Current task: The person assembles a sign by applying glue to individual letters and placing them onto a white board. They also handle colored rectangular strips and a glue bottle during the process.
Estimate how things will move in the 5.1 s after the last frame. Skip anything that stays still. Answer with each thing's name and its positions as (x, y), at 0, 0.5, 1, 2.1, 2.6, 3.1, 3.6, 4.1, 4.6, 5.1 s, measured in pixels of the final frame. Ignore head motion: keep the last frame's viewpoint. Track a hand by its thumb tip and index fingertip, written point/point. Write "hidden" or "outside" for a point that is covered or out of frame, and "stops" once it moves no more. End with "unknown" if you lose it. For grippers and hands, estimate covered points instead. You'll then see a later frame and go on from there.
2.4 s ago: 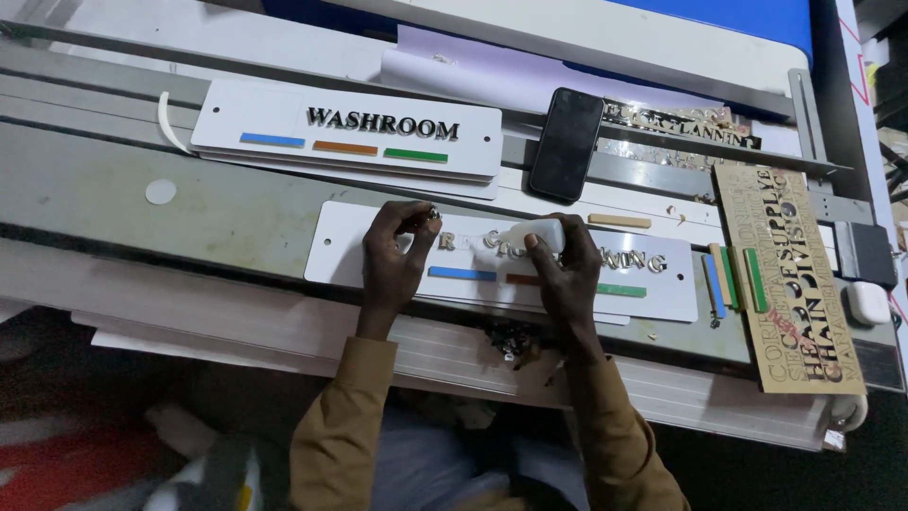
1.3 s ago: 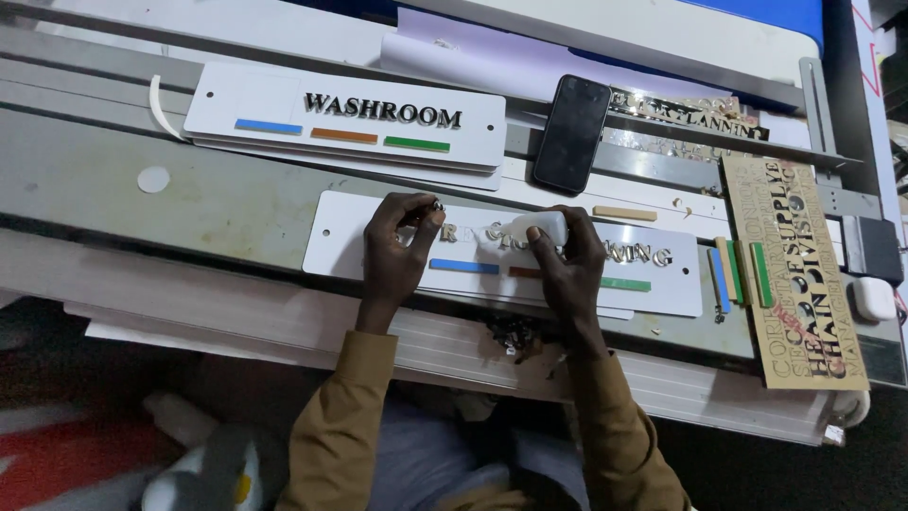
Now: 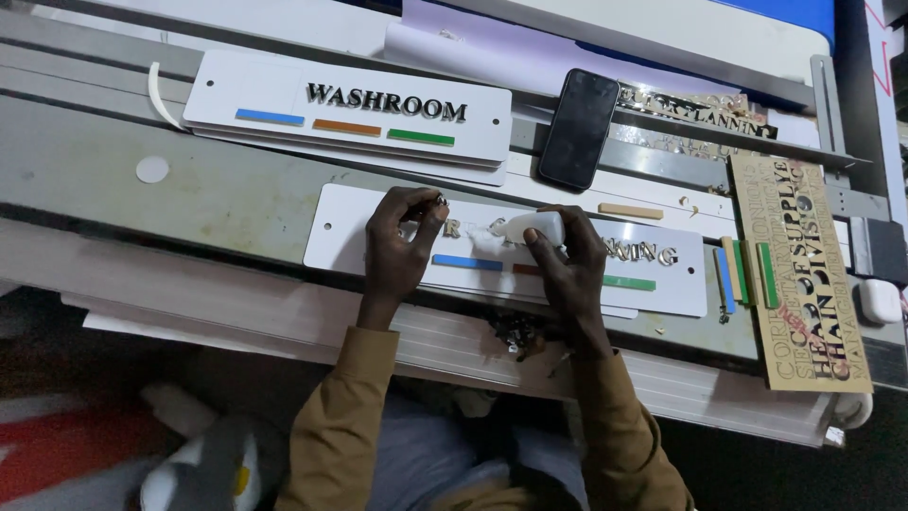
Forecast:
white plastic glue bottle: (535, 229) (537, 230) (544, 230) (554, 221) (590, 206) (530, 177) stops
shiny metallic letter E: (438, 200) (438, 200) (439, 199) (439, 199) (446, 206) (446, 214) (458, 220) (481, 238) (480, 233) (463, 227)
left hand: (444, 206)/(436, 193) (445, 206)/(436, 194) (445, 206)/(436, 194) (444, 205)/(437, 191) (452, 213)/(445, 196) (459, 221)/(451, 204) (473, 232)/(460, 202) (482, 251)/(481, 212) (480, 247)/(482, 211) (445, 227)/(460, 223)
right hand: (525, 233)/(541, 216) (528, 232)/(542, 215) (536, 230)/(547, 215) (550, 222)/(567, 207) (569, 211)/(585, 181) (518, 191)/(536, 160) (563, 202)/(581, 170) (494, 253)/(487, 231) (495, 248)/(490, 227) (480, 240)/(479, 219)

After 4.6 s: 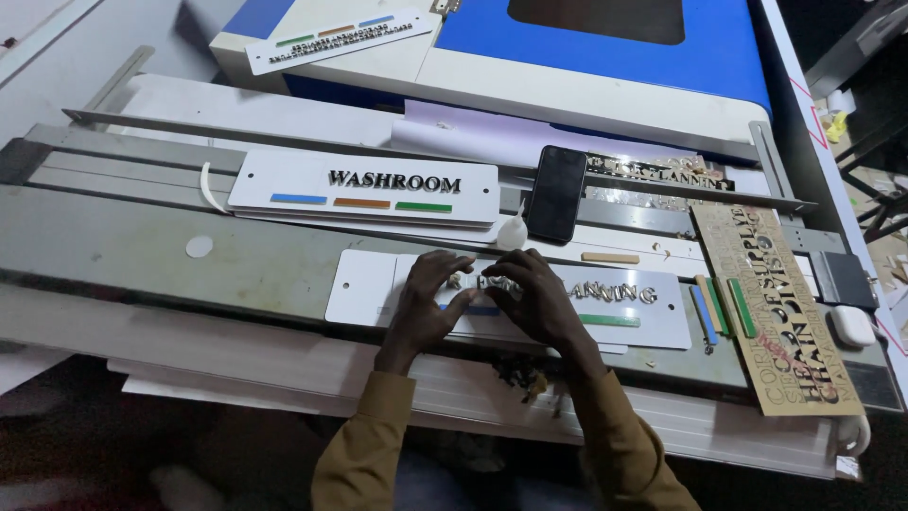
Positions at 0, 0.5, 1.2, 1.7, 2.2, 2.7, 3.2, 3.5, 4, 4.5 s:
left hand: (476, 293)/(475, 261) (445, 278)/(458, 274) (452, 275)/(457, 271) (456, 276)/(461, 269) (462, 286)/(465, 270) stops

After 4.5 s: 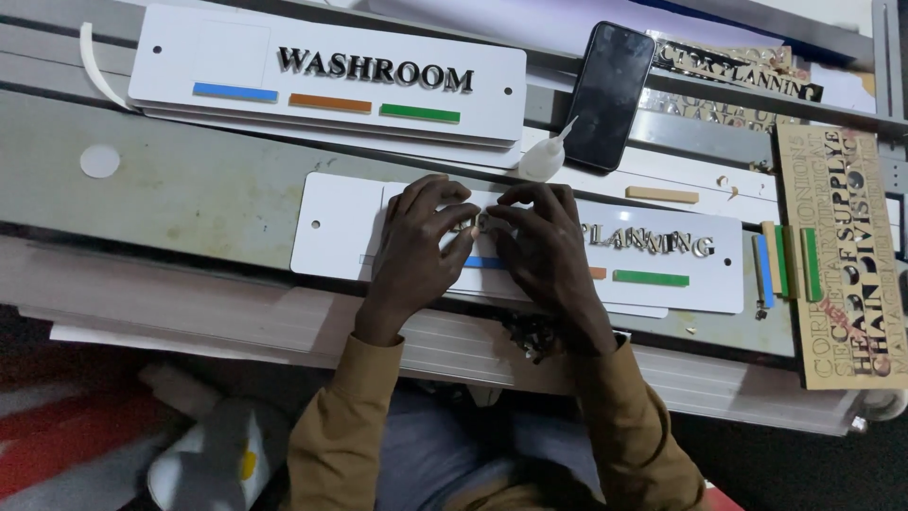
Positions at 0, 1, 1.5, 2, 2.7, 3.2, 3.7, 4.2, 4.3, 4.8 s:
left hand: (476, 230)/(479, 216) (475, 230)/(478, 218) (472, 230)/(479, 218) (473, 230)/(479, 222) (456, 239)/(469, 234) (449, 241)/(476, 227) (442, 250)/(473, 234) (443, 247)/(473, 236) (442, 243)/(473, 235) (464, 230)/(478, 206)
right hand: (496, 235)/(488, 214) (503, 227)/(489, 216) (500, 229)/(485, 224) (502, 231)/(490, 232) (505, 230)/(494, 241) (505, 229)/(494, 240) (512, 233)/(491, 233) stops

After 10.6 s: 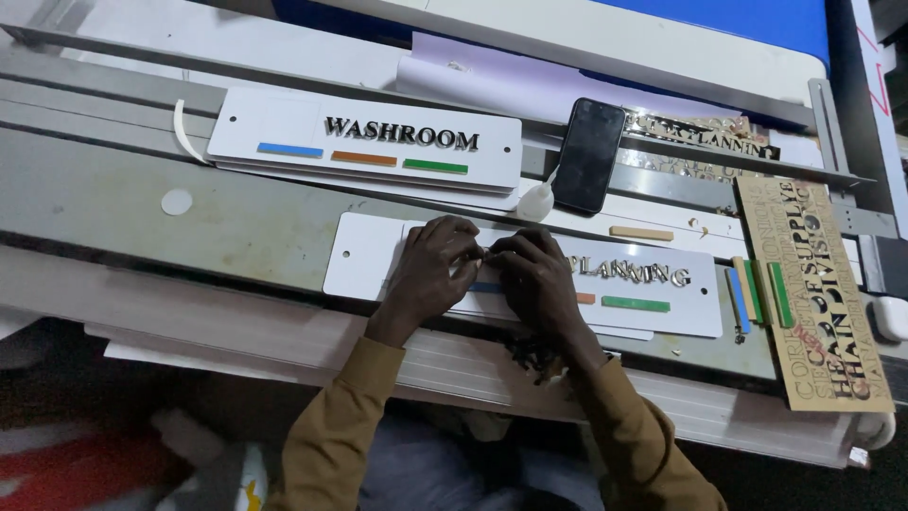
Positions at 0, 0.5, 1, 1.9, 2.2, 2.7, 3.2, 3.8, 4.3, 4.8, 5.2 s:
left hand: (474, 263)/(474, 263) (473, 266)/(479, 260) (472, 267)/(485, 245) stops

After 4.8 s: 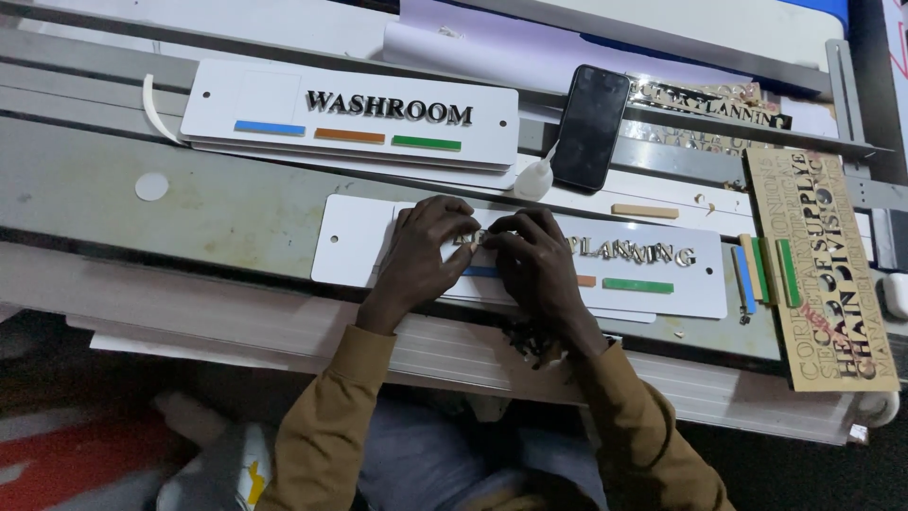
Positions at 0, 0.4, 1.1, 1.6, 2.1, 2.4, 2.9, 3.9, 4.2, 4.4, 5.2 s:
white plastic glue bottle: (533, 179) (533, 179) (533, 179) (533, 179) (533, 179) (533, 179) (533, 179) (537, 185) (567, 202) (564, 231) (591, 227)
left hand: (470, 249)/(477, 233) (471, 250)/(477, 233) (470, 249)/(478, 232) (471, 247)/(478, 231) (470, 248)/(477, 232) (471, 248)/(478, 229) (458, 248)/(476, 217) (506, 247)/(509, 220) (511, 239)/(524, 208) (513, 242)/(528, 209) (431, 215)/(437, 191)
right hand: (504, 245)/(486, 246) (503, 246)/(485, 244) (501, 248)/(486, 245) (502, 244)/(486, 245) (502, 246)/(486, 246) (500, 244)/(486, 241) (502, 240)/(488, 239) (524, 200)/(542, 167) (554, 208)/(573, 182) (553, 243)/(568, 213) (578, 234)/(595, 207)

